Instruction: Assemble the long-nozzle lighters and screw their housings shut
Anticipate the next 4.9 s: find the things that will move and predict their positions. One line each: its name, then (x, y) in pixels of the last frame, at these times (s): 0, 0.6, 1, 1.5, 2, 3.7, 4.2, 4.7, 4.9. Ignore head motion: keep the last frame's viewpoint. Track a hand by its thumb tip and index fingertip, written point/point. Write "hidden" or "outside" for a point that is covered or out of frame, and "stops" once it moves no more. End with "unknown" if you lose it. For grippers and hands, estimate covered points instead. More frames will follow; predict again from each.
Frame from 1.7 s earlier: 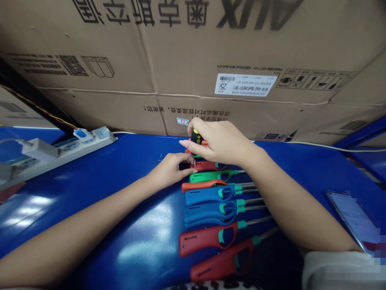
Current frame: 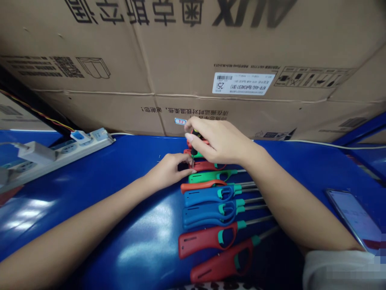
left hand: (195, 170)/(194, 169) (195, 171)/(194, 169) (195, 170)/(193, 169) (195, 171)/(194, 168) (195, 171)/(193, 168) (195, 166)/(192, 163) (195, 164)/(194, 164) (193, 164)/(191, 163) (186, 158)/(185, 158)
right hand: (191, 136)/(189, 135) (192, 141)/(189, 136) (190, 139)/(190, 137) (190, 140)/(190, 138) (190, 140)/(186, 137) (194, 149)/(195, 152) (192, 148)/(195, 151) (191, 150)/(194, 152) (188, 148)/(194, 149)

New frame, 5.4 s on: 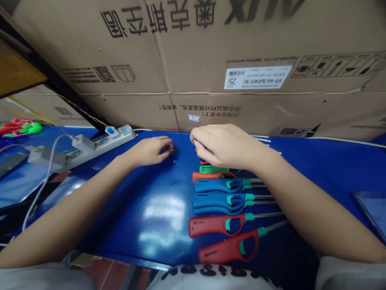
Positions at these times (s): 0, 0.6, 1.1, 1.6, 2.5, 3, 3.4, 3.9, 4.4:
green long-nozzle lighter: (218, 169) (218, 169) (218, 169) (218, 169) (211, 170) stops
left hand: (171, 152)/(170, 152) (184, 166)/(183, 143) (181, 147)/(187, 144) (178, 144)/(188, 147) (202, 167)/(201, 168) (206, 164)/(208, 165) (207, 167)/(207, 168) (206, 166)/(203, 166) (205, 166)/(202, 164)

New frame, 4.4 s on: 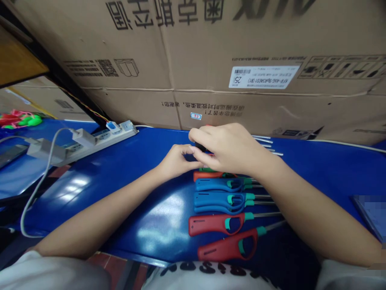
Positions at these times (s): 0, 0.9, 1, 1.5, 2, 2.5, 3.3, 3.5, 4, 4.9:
black and yellow screwdriver: (205, 147) (205, 148) (204, 148) (203, 148) (203, 148) (205, 146) (207, 146) (207, 146) (207, 146) (251, 133)
green long-nozzle lighter: (213, 169) (213, 170) (213, 169) (213, 169) (213, 169) (214, 169) (215, 169) (215, 168) (215, 168) (223, 168)
right hand: (195, 147)/(195, 143) (196, 148)/(198, 143) (197, 148)/(198, 143) (198, 147)/(200, 143) (198, 148)/(198, 142) (201, 144)/(200, 140) (201, 147)/(201, 141) (202, 149)/(204, 144) (199, 143)/(203, 137) (236, 133)/(251, 139)

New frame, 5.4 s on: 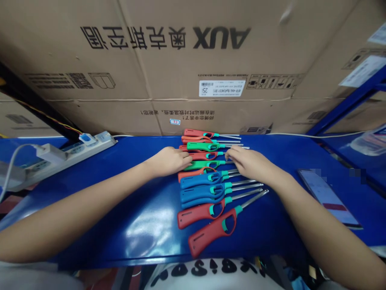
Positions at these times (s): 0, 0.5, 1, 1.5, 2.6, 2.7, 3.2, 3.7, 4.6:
black and yellow screwdriver: (228, 153) (236, 167) (238, 162) (237, 158) (234, 134) (227, 154) (219, 216) (201, 233) (198, 241)
green long-nozzle lighter: (206, 164) (203, 164) (207, 135) stops
red long-nozzle lighter: (217, 229) (217, 229) (217, 229) (217, 229) (217, 229) (217, 229) (217, 229) (209, 232) (208, 235)
left hand: (190, 165)/(184, 164) (188, 165)/(183, 168) (174, 153)/(172, 155) (162, 156)/(159, 155) (193, 240)/(202, 180) (196, 255)/(207, 193) (199, 250)/(196, 226) (204, 246)/(200, 235) (204, 246)/(198, 239)
right hand: (233, 159)/(228, 160) (231, 168)/(230, 169) (234, 163)/(230, 162) (230, 161)/(229, 161) (219, 131)/(221, 138) (210, 149)/(216, 154) (198, 202)/(209, 211) (179, 227)/(195, 225) (189, 250)/(180, 221)

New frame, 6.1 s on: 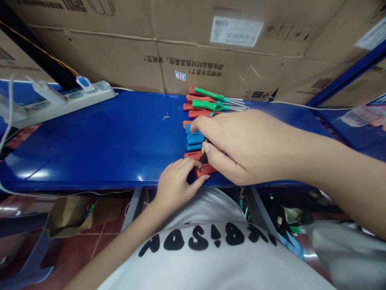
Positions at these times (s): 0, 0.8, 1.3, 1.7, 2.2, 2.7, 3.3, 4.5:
black and yellow screwdriver: (206, 151) (208, 151) (207, 148) (207, 155) (207, 154) (206, 159) (209, 154) (213, 158)
right hand: (197, 148)/(205, 146) (194, 158)/(206, 150) (198, 151)/(197, 142) (200, 149)/(201, 144) (198, 153)/(201, 147) (199, 152)/(201, 147) (200, 156)/(205, 150) (205, 162)/(207, 153)

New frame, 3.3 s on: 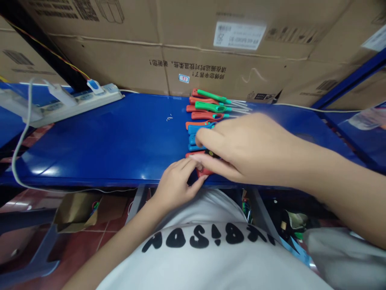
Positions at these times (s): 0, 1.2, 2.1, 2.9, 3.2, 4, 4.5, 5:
black and yellow screwdriver: (209, 153) (213, 157) (239, 136) (213, 124) (207, 122) (200, 126) (198, 126) (190, 130)
red long-nozzle lighter: (207, 171) (210, 171) (218, 167) stops
left hand: (202, 175)/(201, 172) (203, 175)/(201, 173) (200, 170)/(199, 172) (209, 168)/(198, 167) (201, 169)/(194, 170) (162, 119)/(159, 123) (168, 117)/(165, 120) (168, 121)/(170, 117)
right hand: (201, 154)/(206, 149) (205, 161)/(208, 152) (230, 135)/(238, 139) (199, 116)/(210, 123) (193, 117)/(208, 121) (186, 120)/(200, 124) (183, 121)/(197, 122) (186, 131)/(179, 126)

